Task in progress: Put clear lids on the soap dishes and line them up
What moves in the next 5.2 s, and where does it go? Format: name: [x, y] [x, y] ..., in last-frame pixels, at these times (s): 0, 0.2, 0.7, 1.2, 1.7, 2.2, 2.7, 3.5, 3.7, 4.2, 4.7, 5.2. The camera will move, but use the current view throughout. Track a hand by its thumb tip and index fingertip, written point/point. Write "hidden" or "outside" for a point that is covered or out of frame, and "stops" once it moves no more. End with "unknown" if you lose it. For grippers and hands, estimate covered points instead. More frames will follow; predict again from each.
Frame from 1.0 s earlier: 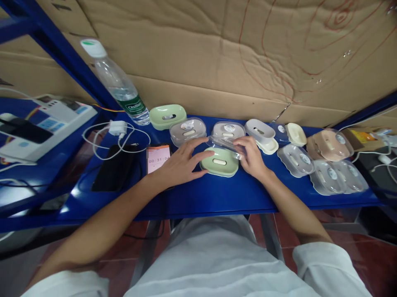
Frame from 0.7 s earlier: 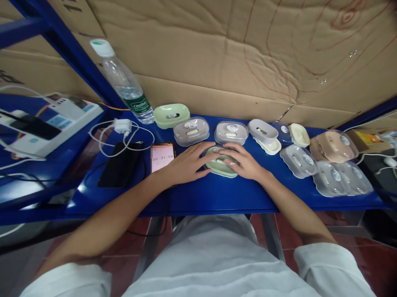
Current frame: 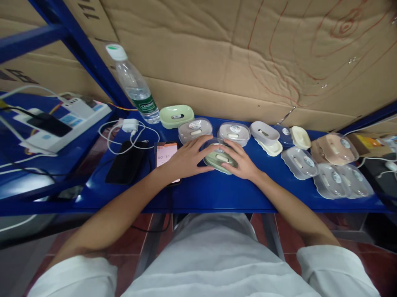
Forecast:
green soap dish: [220, 160] [219, 160] [219, 154] [218, 152] [217, 151] [217, 151] [222, 148] hidden hidden hidden [247, 142] [247, 142]
clear lid with sticker: [220, 155] [219, 155] [219, 149] [219, 148] [217, 147] [217, 147] [222, 144] hidden hidden hidden [248, 138] [248, 138]
lavender soap dish: [265, 133] [265, 133] [265, 133] [265, 133] [265, 133] [265, 133] [262, 131] [224, 142] [226, 147] [224, 144] [233, 158] [237, 160]
cream soap dish base: [272, 148] [272, 148] [272, 148] [272, 148] [272, 148] [272, 148] [268, 145] [261, 142] [263, 144] [222, 176] stops
left hand: [212, 167]/[220, 146] [212, 167]/[219, 147] [210, 160]/[215, 143] [209, 157]/[215, 143] [209, 157]/[214, 144] [208, 158]/[213, 145] [210, 161]/[216, 151] [210, 157]/[216, 147] [212, 161]/[217, 153] [213, 160]/[215, 150] [210, 163]/[216, 161] [214, 188]/[224, 167]
right hand: [222, 165]/[218, 146] [219, 168]/[216, 147] [218, 167]/[220, 145] [218, 167]/[219, 142] [220, 165]/[218, 142] [221, 165]/[217, 143] [257, 136]/[256, 127] [252, 142]/[250, 133] [263, 152]/[264, 146] [228, 183]/[217, 177] [242, 160]/[238, 152] [249, 155]/[245, 140]

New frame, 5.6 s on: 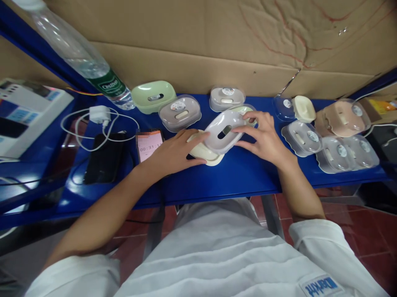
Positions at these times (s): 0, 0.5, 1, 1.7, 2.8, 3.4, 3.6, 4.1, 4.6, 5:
green soap dish: [244, 113] [244, 113] [244, 113] [244, 113] [244, 113] [244, 113] [244, 113] [244, 113] [244, 113] [252, 118]
clear lid with sticker: [244, 110] [244, 110] [244, 110] [244, 110] [244, 110] [244, 110] [244, 110] [244, 110] [244, 110] [255, 114]
lavender soap dish: [225, 132] [208, 141] [208, 137] [207, 139] [208, 145] [207, 145] [206, 146] [207, 146] [207, 140] [212, 133]
clear lid with sticker: [285, 108] [285, 108] [285, 108] [286, 106] [208, 140] [207, 141] [206, 141] [207, 141] [207, 136] [212, 128]
left hand: [205, 160]/[209, 133] [201, 155]/[204, 135] [204, 151]/[202, 135] [200, 153]/[203, 140] [199, 159]/[197, 117] [199, 158]/[200, 125] [200, 156]/[201, 126] [200, 157]/[201, 126] [202, 153]/[200, 123] [186, 128]/[184, 114]
right hand: [233, 144]/[230, 133] [211, 160]/[207, 150] [218, 146]/[207, 141] [274, 102]/[276, 98] [221, 155]/[213, 135] [215, 160]/[204, 140] [213, 160]/[203, 142] [210, 163]/[201, 143] [213, 157]/[205, 134] [225, 142]/[212, 127]

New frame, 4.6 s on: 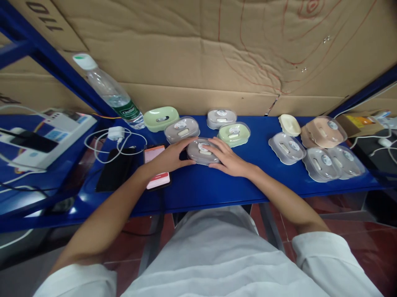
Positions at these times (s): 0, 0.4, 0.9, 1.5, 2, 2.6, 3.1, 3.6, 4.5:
green soap dish: [234, 135] [240, 133] [256, 126] stops
clear lid with sticker: [234, 132] [240, 130] [256, 123] stops
lavender soap dish: [203, 153] [208, 147] [227, 137] stops
clear lid with sticker: [203, 149] [207, 143] [227, 133] stops
cream soap dish base: [290, 125] [290, 125] [290, 125] [275, 114] [260, 102] hidden hidden hidden hidden
green soap dish: [161, 119] [161, 119] [161, 118] [164, 125] [168, 111] [204, 160] [204, 158] [202, 158] [203, 161]
clear lid with sticker: hidden hidden hidden hidden hidden [168, 124] [168, 124] [167, 124] [202, 155]
lidded lavender soap dish: [182, 130] [183, 131] [195, 132] stops
left hand: [199, 164]/[198, 139] [186, 143]/[184, 132] [172, 136]/[172, 120] [167, 138]/[167, 133] [168, 128]/[165, 117] [202, 167]/[198, 163] [202, 173]/[207, 165] [171, 138]/[169, 123] [199, 165]/[202, 156]
right hand: [209, 167]/[201, 148] [219, 154]/[208, 142] [239, 144]/[231, 129] unknown

